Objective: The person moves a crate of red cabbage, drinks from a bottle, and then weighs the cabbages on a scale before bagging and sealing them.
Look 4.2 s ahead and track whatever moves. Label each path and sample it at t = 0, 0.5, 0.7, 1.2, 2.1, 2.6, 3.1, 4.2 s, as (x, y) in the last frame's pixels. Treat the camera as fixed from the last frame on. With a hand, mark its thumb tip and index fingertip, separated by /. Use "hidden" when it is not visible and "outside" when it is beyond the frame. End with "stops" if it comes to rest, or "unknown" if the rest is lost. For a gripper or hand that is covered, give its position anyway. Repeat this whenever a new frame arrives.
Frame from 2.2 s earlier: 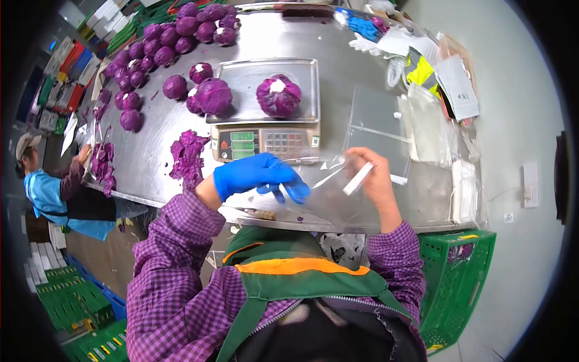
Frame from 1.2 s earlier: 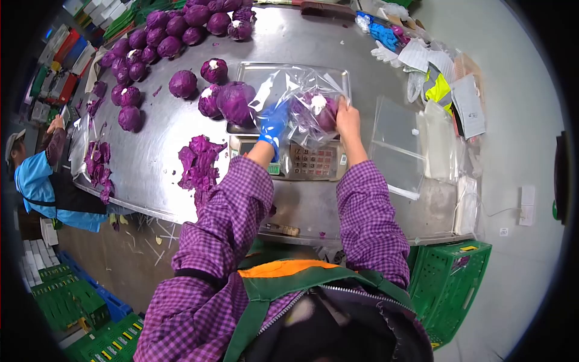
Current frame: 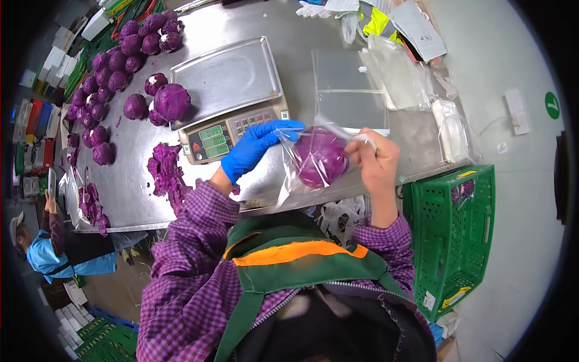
clear plastic bag: (315, 161) (322, 176) (313, 176) (289, 224) (273, 180) (297, 202) (308, 197) (301, 189)
red cabbage with white stem: (319, 157) (318, 163) (312, 166) (294, 199) (279, 173) (295, 182) (303, 163) (296, 154)
large red cabbage: (172, 102) (172, 102) (172, 102) (172, 102) (271, 228) (306, 228) (321, 196) (304, 187)
white adhesive backing strip: (360, 138) (311, 204) (296, 206) hidden hidden hidden hidden hidden
left hand: (282, 134)/(295, 131) (294, 154)/(305, 150) (290, 197)/(303, 182) (273, 206)/(274, 191) (258, 203)/(262, 191) (297, 230)/(302, 219) (289, 234)/(289, 230) (277, 231)/(278, 232)
right hand: (353, 138)/(349, 146) (329, 207)/(328, 197) (315, 205)/(311, 196) (224, 199)/(215, 169) (283, 226)/(264, 208) (291, 239)/(320, 212) (312, 200)/(333, 195) (304, 213)/(310, 183)

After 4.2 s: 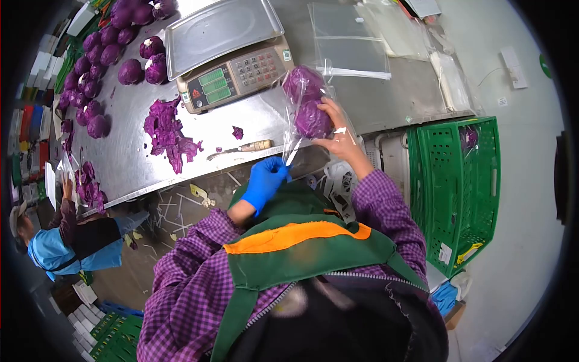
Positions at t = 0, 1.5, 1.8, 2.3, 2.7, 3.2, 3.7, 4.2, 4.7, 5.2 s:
left hand: (288, 166)/(289, 169) (253, 101)/(257, 116) (224, 78)/(237, 85) (304, 154)/(306, 157) (302, 163)/(308, 169) (297, 159)/(305, 167) (297, 165)/(302, 177) (293, 138)/(300, 151) (290, 145)/(292, 153) (286, 145)/(292, 150)
right hand: (316, 143)/(321, 107) (364, 138)/(357, 138) (367, 137)/(365, 138) (325, 143)/(331, 129) (321, 148)/(328, 138) (309, 144)/(323, 107) (312, 134)/(333, 106) (314, 133)/(333, 102) (347, 148)/(357, 125) (366, 135)/(368, 136)

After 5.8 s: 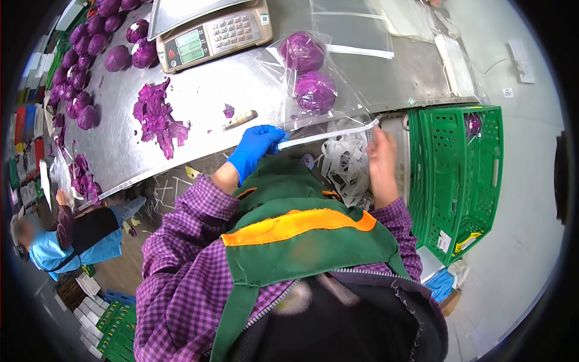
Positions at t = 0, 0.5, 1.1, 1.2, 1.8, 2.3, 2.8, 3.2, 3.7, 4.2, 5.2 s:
clear plastic bag: (315, 89) (312, 88) (308, 88) (307, 85) (308, 81) (308, 94) (310, 90) (280, 56) (362, 96) (498, 191) hidden
red cabbage with white stem: (302, 52) (302, 52) (302, 52) (302, 52) (302, 52) (306, 74) (307, 70) (307, 83) (347, 138) (492, 206) hidden
large red cabbage: (316, 92) (316, 92) (316, 92) (316, 92) (316, 92) (306, 115) (307, 116) (269, 47) (354, 82) (498, 185) hidden
white adhesive backing strip: (327, 135) (318, 140) (329, 148) hidden hidden hidden hidden hidden hidden hidden hidden
left hand: (281, 133)/(285, 136) (278, 134)/(284, 137) (275, 130)/(282, 135) (271, 130)/(278, 135) (278, 124)/(288, 115) (271, 95)/(272, 109) (311, 138)/(326, 105) (261, 31)/(273, 34) (356, 49)/(360, 71) (454, 143)/(446, 137) unknown
right hand: (375, 128)/(376, 130) (358, 125)/(364, 118) (342, 182)/(347, 179) (379, 230)/(377, 225) (355, 123)/(352, 118) (346, 108)/(342, 116) (332, 111)/(326, 117) (320, 15)/(323, 18) (369, 110)/(369, 73) (495, 196)/(505, 185) unknown

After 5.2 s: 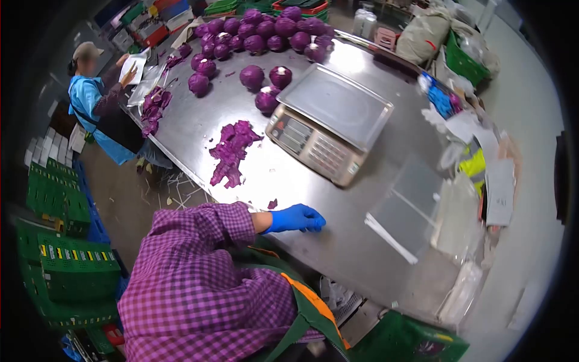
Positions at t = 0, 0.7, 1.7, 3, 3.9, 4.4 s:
round red cabbage: (252, 77) (250, 69) (346, 105) stops
small red cabbage with white stem: (280, 77) (280, 77) (278, 70) (310, 79) stops
clear plastic bag: (403, 222) (403, 222) (398, 216) (365, 203) (288, 151) (307, 93)

